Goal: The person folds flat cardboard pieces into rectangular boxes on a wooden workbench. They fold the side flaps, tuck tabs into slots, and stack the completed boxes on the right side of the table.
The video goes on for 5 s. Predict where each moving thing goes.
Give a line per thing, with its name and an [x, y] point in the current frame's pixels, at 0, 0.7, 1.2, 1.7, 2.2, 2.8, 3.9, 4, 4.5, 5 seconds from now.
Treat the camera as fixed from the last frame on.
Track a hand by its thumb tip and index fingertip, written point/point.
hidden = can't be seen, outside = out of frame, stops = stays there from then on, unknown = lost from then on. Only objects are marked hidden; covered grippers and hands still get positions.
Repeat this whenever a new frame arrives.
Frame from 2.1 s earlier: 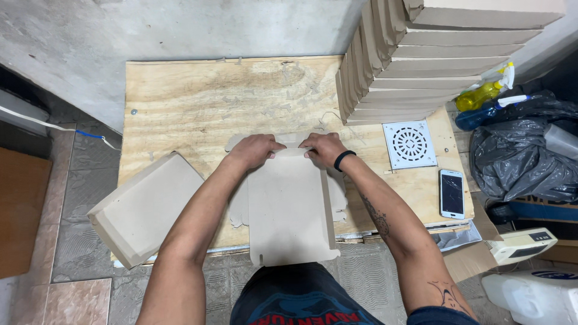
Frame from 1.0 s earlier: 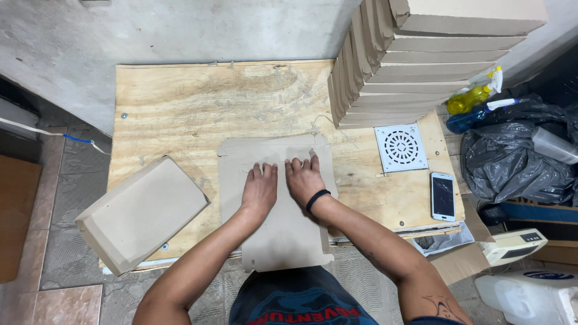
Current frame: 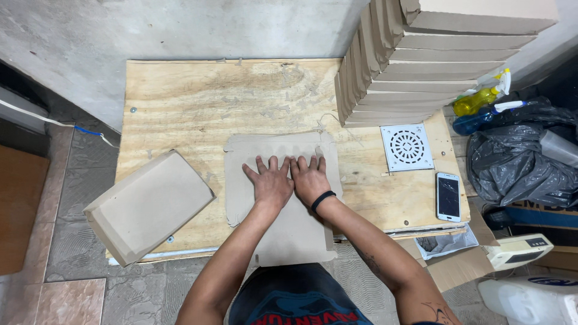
cardboard box blank with side flaps: [289, 211] [288, 211] [290, 211] [288, 211] [287, 210] [285, 204] [286, 189] [286, 191] [283, 196] [284, 200]
left hand: [285, 180]/[286, 161] [287, 181]/[286, 161] [271, 176]/[268, 160] [273, 175]/[264, 161] [271, 175]/[262, 160] [262, 180]/[244, 156] [275, 157]/[280, 150] [274, 158]/[280, 152] [260, 167]/[271, 159] [259, 174]/[270, 167]
right hand: [295, 176]/[292, 158] [299, 172]/[295, 158] [306, 170]/[303, 162] [297, 167]/[291, 157] [295, 169]/[290, 159] [305, 151]/[302, 149] [299, 153]/[292, 143] [297, 159]/[293, 147] [296, 163]/[292, 156] [301, 166]/[302, 167]

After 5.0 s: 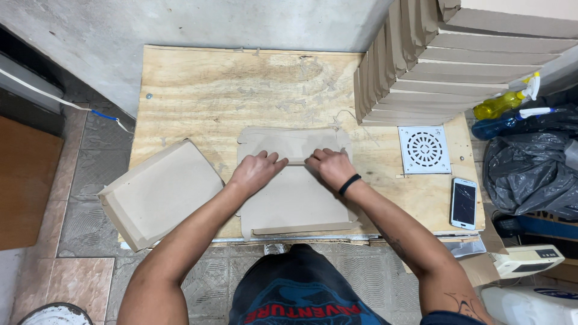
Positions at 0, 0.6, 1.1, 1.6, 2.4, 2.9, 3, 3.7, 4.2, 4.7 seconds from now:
left hand: [271, 168]/[282, 162] [277, 185]/[281, 167] [288, 178]/[292, 164] [292, 179]/[291, 165] [252, 178]/[256, 167] [295, 184]/[285, 162] [294, 183]/[285, 162] [289, 185]/[284, 162] [303, 184]/[294, 159] [292, 186]/[287, 162]
right hand: [314, 163]/[315, 164] [313, 178]/[307, 164] [313, 184]/[306, 165] [306, 179]/[306, 162] [308, 175]/[307, 163] [297, 186]/[302, 164] [296, 185]/[300, 164] [321, 181]/[322, 159] [324, 179]/[333, 160] [328, 180]/[334, 162]

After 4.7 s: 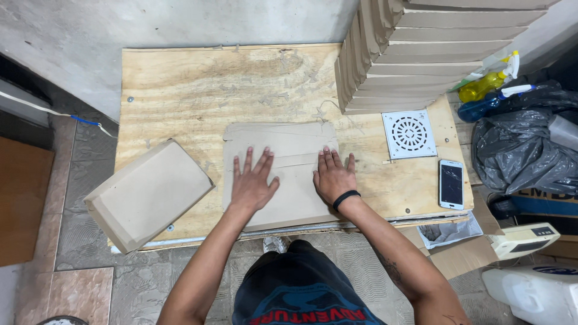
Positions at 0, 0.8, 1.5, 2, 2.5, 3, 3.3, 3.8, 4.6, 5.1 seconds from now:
cardboard box blank with side flaps: [285, 190] [284, 185] [289, 185] [288, 197] [288, 199] [289, 201] [291, 208] stops
left hand: [279, 179]/[272, 156] [248, 179]/[223, 152] [264, 133]/[263, 128] [276, 144]/[276, 137] [274, 146]/[272, 143] [267, 159]/[261, 147] [265, 160]/[260, 155] [254, 163]/[260, 161] [289, 182]/[283, 156] [288, 183]/[283, 157]
right hand: [315, 171]/[321, 154] [289, 151]/[287, 149] [323, 168]/[326, 166] [298, 147]/[296, 138] [297, 151]/[298, 143] [298, 151]/[296, 146] [298, 154]/[303, 154] [303, 166]/[297, 160] [292, 179]/[287, 158] [292, 175]/[288, 155]

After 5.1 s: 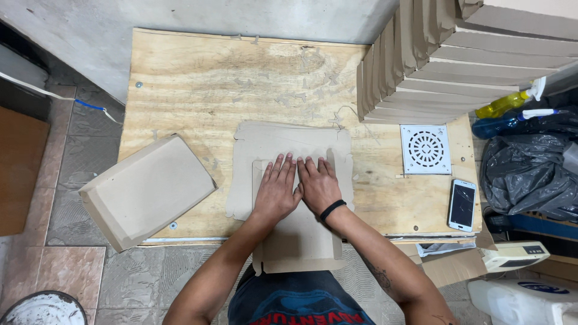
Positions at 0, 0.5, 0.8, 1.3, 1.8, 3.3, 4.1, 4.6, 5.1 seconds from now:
left hand: [298, 190]/[295, 162] [297, 185]/[295, 161] [293, 175]/[296, 158] [290, 172]/[294, 158] [283, 171]/[294, 159] [283, 171]/[290, 162] [315, 175]/[316, 169] stops
right hand: [302, 181]/[299, 160] [306, 178]/[309, 160] [306, 175]/[304, 160] [308, 172]/[302, 162] [313, 178]/[303, 161] [309, 171]/[298, 159] [338, 172]/[336, 159] [335, 169]/[330, 155] [339, 167]/[332, 163]

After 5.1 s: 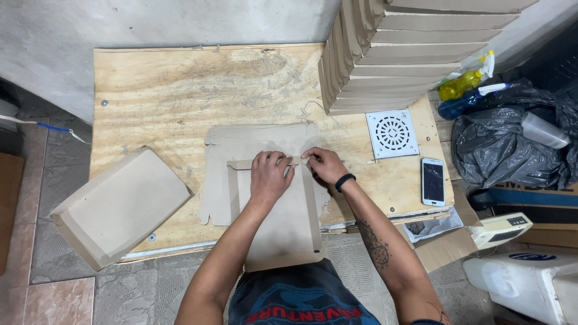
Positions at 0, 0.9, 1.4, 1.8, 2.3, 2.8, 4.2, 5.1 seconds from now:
cardboard box blank with side flaps: [275, 212] [267, 203] [268, 204] [268, 204] [266, 203] [266, 202] [241, 195] [254, 185]
left hand: [292, 167]/[291, 160] [290, 152]/[298, 148] [288, 153]/[293, 155] [287, 154]/[293, 157] [285, 153]/[289, 153] [287, 150]/[291, 146] [243, 139]/[245, 132] [278, 149]/[286, 141]
right hand: [311, 158]/[304, 156] [307, 154]/[304, 151] [308, 152]/[306, 148] [304, 152]/[301, 149] [299, 154]/[299, 156] [302, 153]/[299, 145] [294, 171]/[297, 168] [303, 153]/[302, 138]

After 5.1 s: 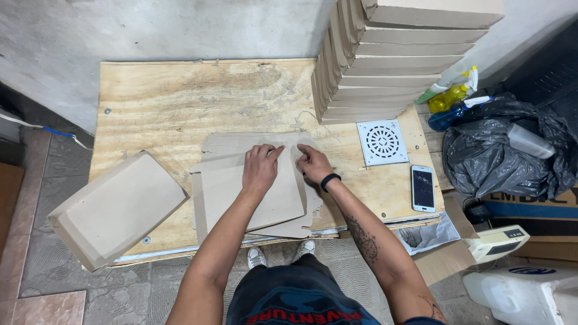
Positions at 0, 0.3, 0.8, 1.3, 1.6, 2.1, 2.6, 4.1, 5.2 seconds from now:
cardboard box blank with side flaps: [250, 192] [251, 194] [252, 194] [252, 194] [251, 194] [251, 195] [249, 193] [248, 194] [258, 182]
left hand: [274, 157]/[282, 149] [274, 158]/[282, 149] [274, 157]/[283, 149] [275, 157]/[283, 149] [275, 157]/[283, 149] [275, 158]/[283, 149] [277, 156]/[282, 151] [276, 159]/[278, 159] [212, 157]/[208, 147]
right hand: [298, 162]/[298, 148] [299, 162]/[295, 149] [299, 156]/[295, 148] [302, 158]/[295, 158] [298, 160]/[294, 155] [296, 154]/[294, 151] [296, 154]/[295, 153] [288, 159]/[287, 158] [304, 157]/[301, 154]

